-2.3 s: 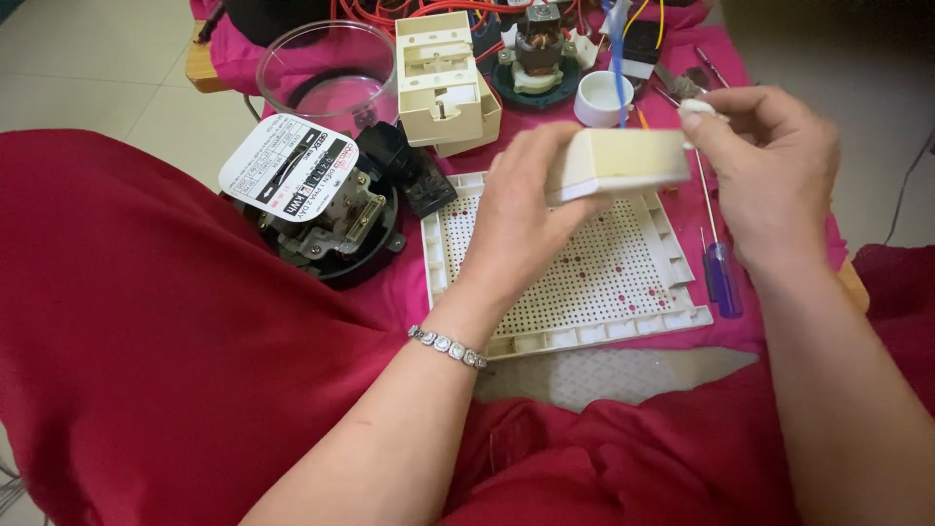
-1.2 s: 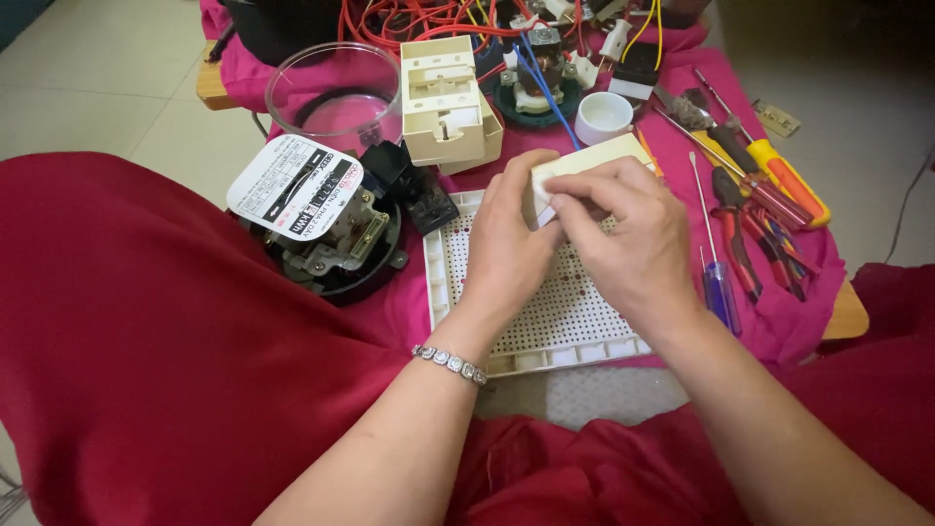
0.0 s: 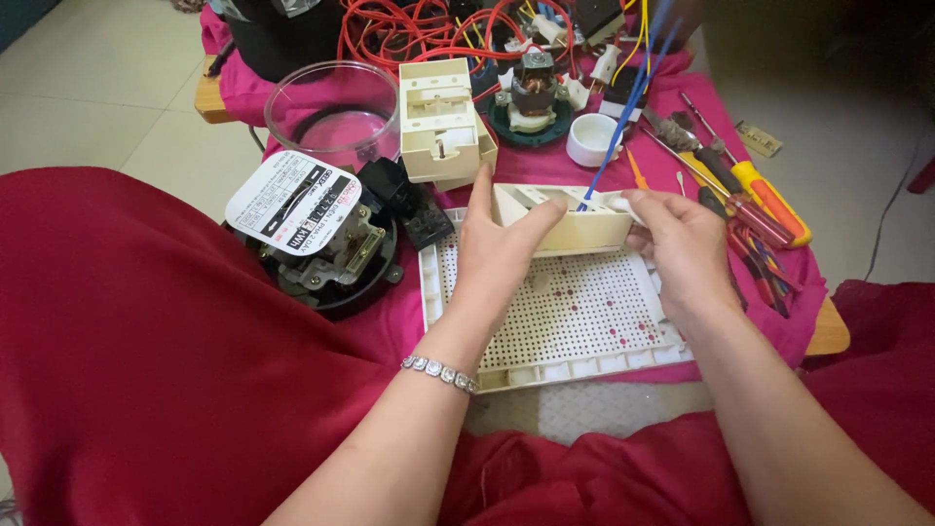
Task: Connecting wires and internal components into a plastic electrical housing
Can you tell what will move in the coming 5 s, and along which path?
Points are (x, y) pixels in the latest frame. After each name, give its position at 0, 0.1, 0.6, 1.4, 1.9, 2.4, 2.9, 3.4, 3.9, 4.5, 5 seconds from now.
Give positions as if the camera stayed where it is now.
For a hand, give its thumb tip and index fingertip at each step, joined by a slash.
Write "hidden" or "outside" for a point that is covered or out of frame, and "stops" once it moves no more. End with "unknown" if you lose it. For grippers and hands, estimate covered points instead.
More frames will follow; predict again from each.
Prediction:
cream plastic switch box with blue wires: (567, 219) (568, 217) (574, 208) (576, 221) (579, 223) (572, 211) (570, 206) (574, 204) (570, 202) (561, 197) (562, 195)
small white cleaning wad: (619, 202) (623, 198) (641, 187) (636, 209) (647, 211) (636, 187) (657, 191) (648, 187) hidden hidden (631, 179)
left hand: (565, 200)/(488, 161) (571, 195)/(495, 160) (556, 195)/(507, 159) (535, 190)/(535, 198) (535, 186)/(526, 174) (510, 177)/(515, 176) (499, 173)/(511, 179) (502, 172)/(513, 179) (494, 172)/(510, 177) (483, 175)/(501, 174) (481, 172)/(497, 179)
right hand: (632, 194)/(629, 194) (642, 189)/(637, 188) (655, 174)/(650, 172) (646, 194)/(632, 193) (652, 185)/(638, 190) (648, 180)/(632, 184) (671, 178)/(662, 183) (657, 183)/(646, 172) (648, 181)/(641, 177) (638, 197)/(621, 177) (643, 194)/(629, 172)

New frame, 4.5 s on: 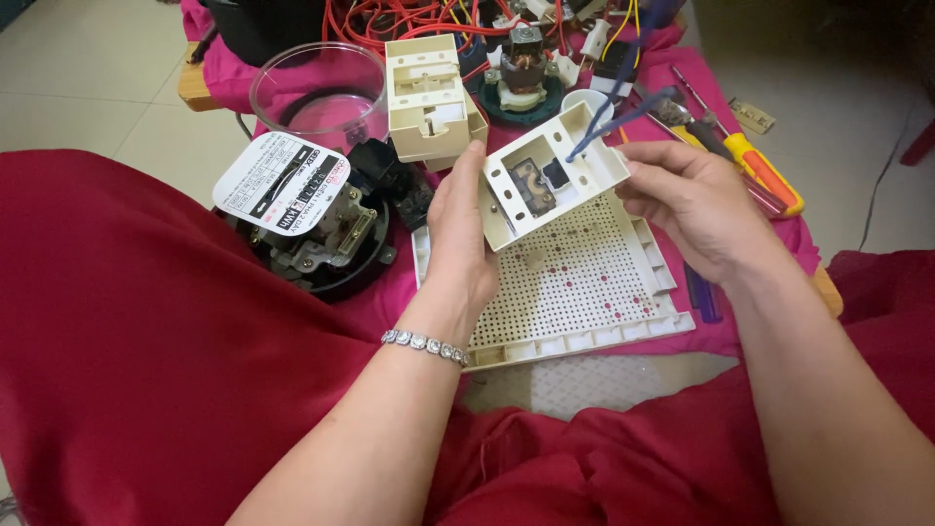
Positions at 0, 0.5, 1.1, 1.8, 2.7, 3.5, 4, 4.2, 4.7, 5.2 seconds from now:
cream plastic switch box with blue wires: (552, 175) (553, 173) (556, 180) (582, 214) (567, 189) (564, 202) (567, 211) (568, 207) (576, 200) (569, 195)
small white cleaning wad: hidden (623, 156) (630, 145) (638, 139) (694, 130) (574, 176) (536, 199) (587, 171) (618, 185) (528, 212)
left hand: (471, 154)/(490, 155) (469, 151)/(487, 160) (471, 167)/(512, 175) (510, 183)/(537, 196) (581, 211)/(553, 159) (582, 237)/(553, 178) (570, 236)/(557, 187) (578, 245)/(556, 186) (581, 240)/(553, 184) (571, 238)/(550, 184)
right hand: (630, 174)/(612, 154) (636, 170)/(621, 149) (642, 157)/(628, 137) (646, 146)/(634, 131) (713, 134)/(709, 116) (583, 182)/(588, 173) (541, 200)/(547, 189) (596, 174)/(604, 171) (620, 187)/(625, 179) (538, 216)/(538, 205)

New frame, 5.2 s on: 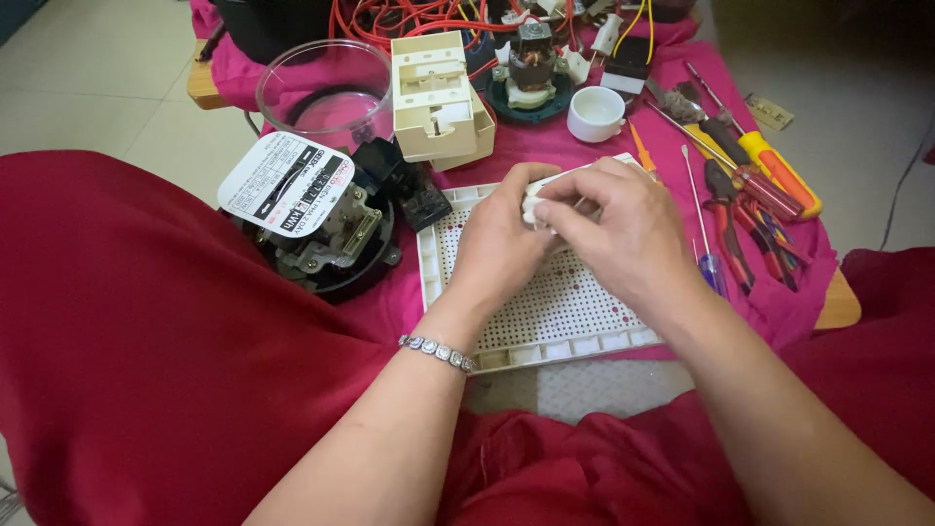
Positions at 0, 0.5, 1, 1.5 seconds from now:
small white cleaning wad: (533, 207) (571, 177) (635, 152) (621, 127)
left hand: (577, 234)/(556, 179) (589, 236)/(560, 180) (590, 240)/(564, 181) (580, 211)/(552, 158)
right hand: (543, 212)/(543, 201) (576, 182)/(582, 176) (640, 158)/(647, 157) (633, 131)/(628, 120)

